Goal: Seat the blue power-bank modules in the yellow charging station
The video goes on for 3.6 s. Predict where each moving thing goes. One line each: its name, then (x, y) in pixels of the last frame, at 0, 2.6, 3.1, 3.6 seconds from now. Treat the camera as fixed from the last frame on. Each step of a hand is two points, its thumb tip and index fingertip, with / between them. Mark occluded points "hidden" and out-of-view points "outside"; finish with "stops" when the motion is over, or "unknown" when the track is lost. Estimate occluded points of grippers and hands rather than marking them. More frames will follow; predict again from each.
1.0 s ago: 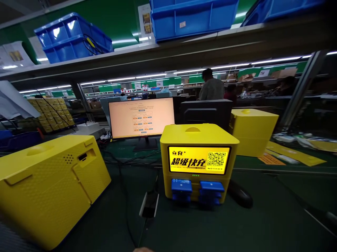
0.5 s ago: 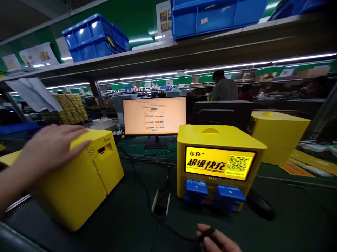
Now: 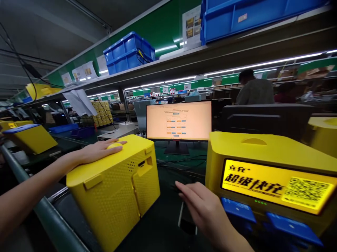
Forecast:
blue power-bank module: (238, 223) hidden (130, 203) (134, 182)
blue power-bank module: (287, 242) (287, 242) (217, 226) (160, 214)

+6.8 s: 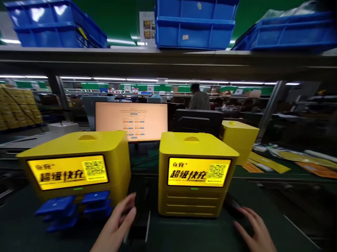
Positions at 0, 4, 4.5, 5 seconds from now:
yellow charging station: (82, 175) (82, 175) (82, 175) (234, 183)
black computer mouse: (234, 208) (197, 176) hidden hidden
dark green conveyor pallet: (53, 235) outside outside (192, 242)
left hand: (133, 207)/(131, 196) (34, 224)/(36, 239) (59, 226)/(55, 233) (134, 221)/(129, 223)

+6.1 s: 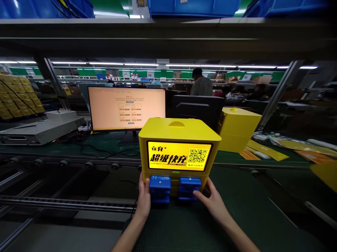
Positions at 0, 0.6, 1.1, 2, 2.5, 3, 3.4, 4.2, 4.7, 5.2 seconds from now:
left hand: (145, 177)/(142, 173) (158, 196)/(142, 173) (153, 181)/(144, 171) (156, 191)/(145, 174) stops

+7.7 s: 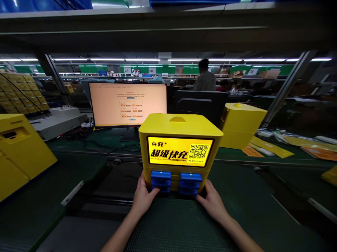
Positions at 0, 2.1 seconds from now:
dark green conveyor pallet: (47, 196) (20, 220)
left hand: (156, 185)/(145, 169) (113, 213)/(99, 231)

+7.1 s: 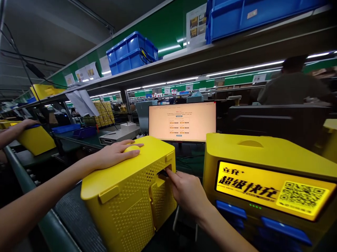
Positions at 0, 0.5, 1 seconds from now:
right hand: (170, 179)/(165, 169) (165, 171)/(162, 167) outside

